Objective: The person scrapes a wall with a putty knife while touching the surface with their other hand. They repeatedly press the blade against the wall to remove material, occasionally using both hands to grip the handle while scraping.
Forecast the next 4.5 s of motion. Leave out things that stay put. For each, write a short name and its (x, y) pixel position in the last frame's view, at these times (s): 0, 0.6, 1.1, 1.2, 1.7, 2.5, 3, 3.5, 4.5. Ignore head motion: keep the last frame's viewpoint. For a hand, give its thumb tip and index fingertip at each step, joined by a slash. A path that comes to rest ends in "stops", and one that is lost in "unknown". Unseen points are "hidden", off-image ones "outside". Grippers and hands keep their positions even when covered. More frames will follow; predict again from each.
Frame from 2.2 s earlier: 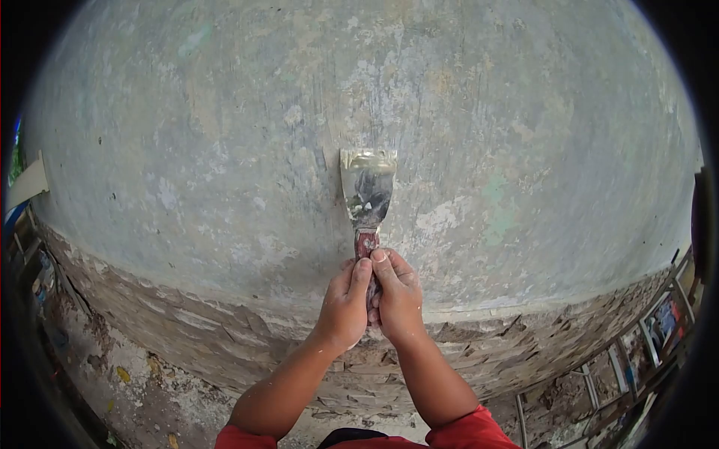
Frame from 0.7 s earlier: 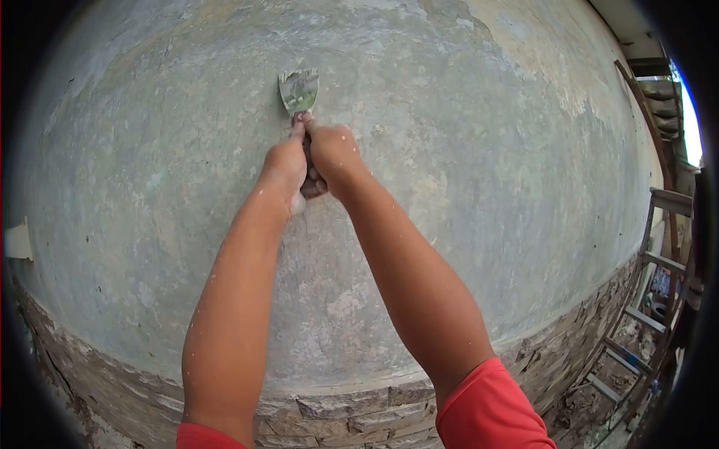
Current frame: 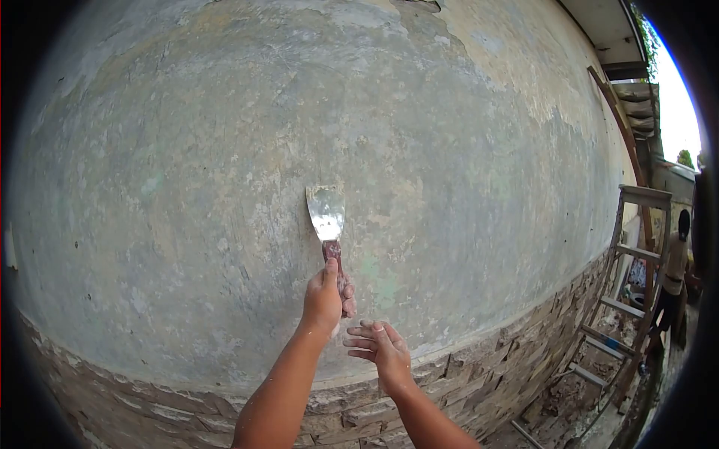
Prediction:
putty knife with red handle: (330, 238) (400, 282) (414, 305) (414, 313) (415, 305) (417, 291) (396, 177) (388, 190) (384, 187)
left hand: (330, 259)/(346, 281) (401, 298)/(414, 311) (417, 319)/(431, 330) (418, 325)/(431, 334) (418, 323)/(427, 329) (380, 295)/(373, 275) (366, 195)/(337, 143) (350, 195)/(329, 133) (351, 195)/(323, 133)
right hand: (375, 321)/(361, 324) (439, 325)/(427, 316) (445, 268)/(459, 246) (429, 286)/(449, 258) (430, 337)/(435, 308) (420, 321)/(428, 293) (408, 212)/(409, 194) (395, 215)/(399, 194) (394, 216)/(398, 197)

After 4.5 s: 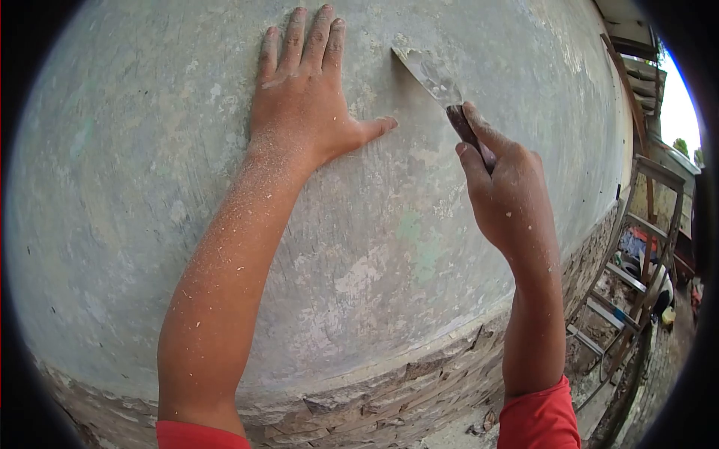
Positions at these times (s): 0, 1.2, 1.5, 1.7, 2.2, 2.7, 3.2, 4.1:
putty knife with red handle: (452, 104) (445, 98) (454, 78) (487, 214) (524, 206) (568, 202) (581, 191) (573, 205)
left hand: (384, 117)/(347, 16) (379, 122)/(346, 21) (375, 121)/(352, 23) (360, 126)/(338, 33) (437, 153)/(448, 81) (519, 157)/(543, 121) (546, 160)/(568, 134) (544, 171)/(553, 134)
right hand: (472, 150)/(469, 122) (464, 143)/(460, 105) (481, 132)/(475, 102) (488, 255)/(497, 214) (523, 238)/(532, 204) (568, 223)/(572, 202) (582, 209)/(583, 191) (575, 225)/(577, 206)

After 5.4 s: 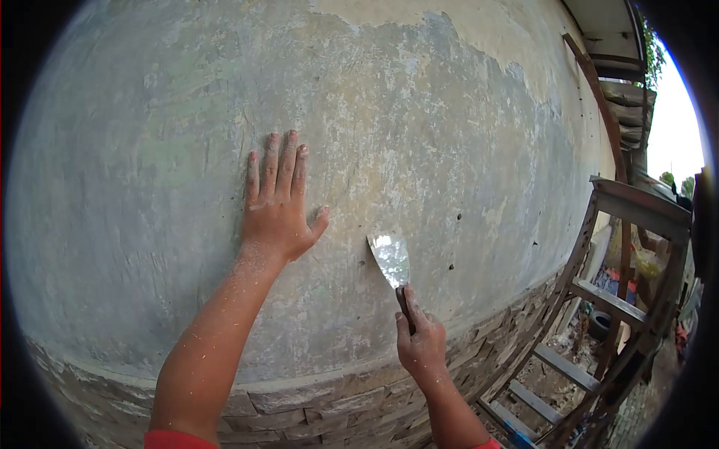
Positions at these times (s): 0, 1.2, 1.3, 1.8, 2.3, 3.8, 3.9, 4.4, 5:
putty knife with red handle: (399, 285) (495, 173) (498, 153) (477, 155) (446, 204) (107, 361) (97, 347) (54, 287) hidden
right hand: (402, 319)/(408, 287) (498, 185)/(500, 164) (504, 176)/(505, 155) (487, 174)/(483, 155) (453, 234)/(454, 205) (150, 362)/(159, 335) (139, 346)/(154, 320) (112, 337)/(124, 311) (79, 367)/(86, 351)

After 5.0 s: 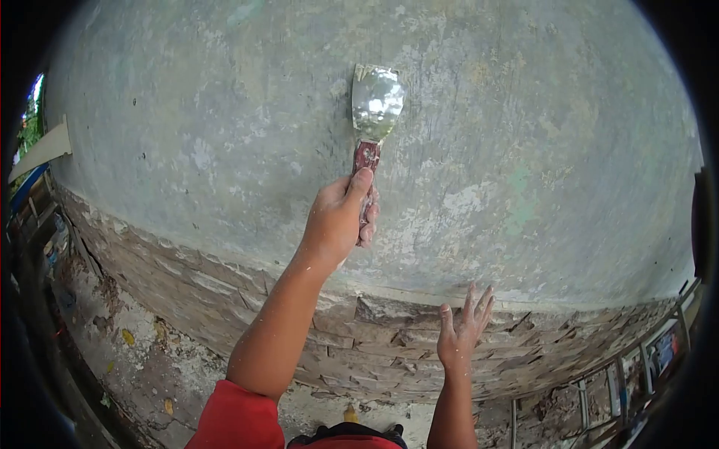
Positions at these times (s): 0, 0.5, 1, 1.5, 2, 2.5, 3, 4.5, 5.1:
putty knife with red handle: (370, 140) (281, 104) (217, 112) (157, 153) (126, 158) (102, 149) (99, 180) (91, 163) (89, 176)
left hand: (363, 171)/(372, 202) (277, 134)/(292, 166) (212, 138)/(229, 162) (152, 169)/(162, 187) (125, 171)/(133, 185) (102, 157)/(107, 168) (97, 188)/(100, 199) (89, 171)/(93, 180) (86, 182)/(88, 192)
right hand: (443, 307)/(474, 283) (432, 291)/(467, 269) (351, 251)/(390, 223) (238, 243)/(263, 223) (217, 247)/(238, 233) (162, 230)/(174, 216) (113, 231)/(119, 220) (104, 222)/(109, 215) (101, 221)/(104, 214)

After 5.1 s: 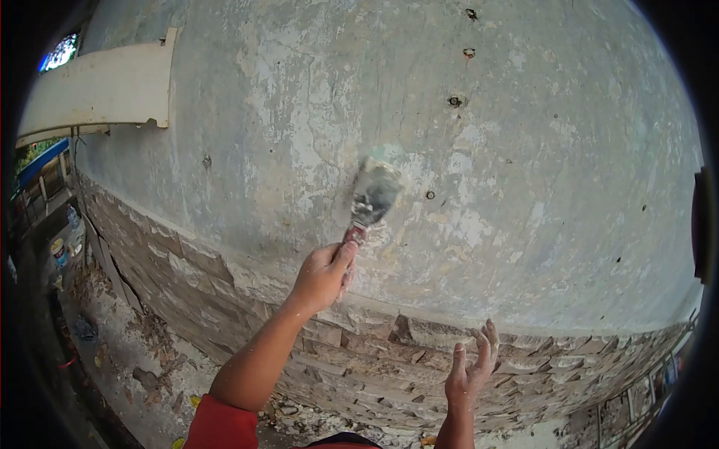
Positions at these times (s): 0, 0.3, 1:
putty knife with red handle: (359, 224) (325, 165) (356, 165)
left hand: (353, 242)/(349, 268) (320, 179)/(326, 211) (352, 179)/(358, 209)
right hand: (459, 346)/(472, 332) (448, 346)/(458, 336) (432, 345)/(451, 331)

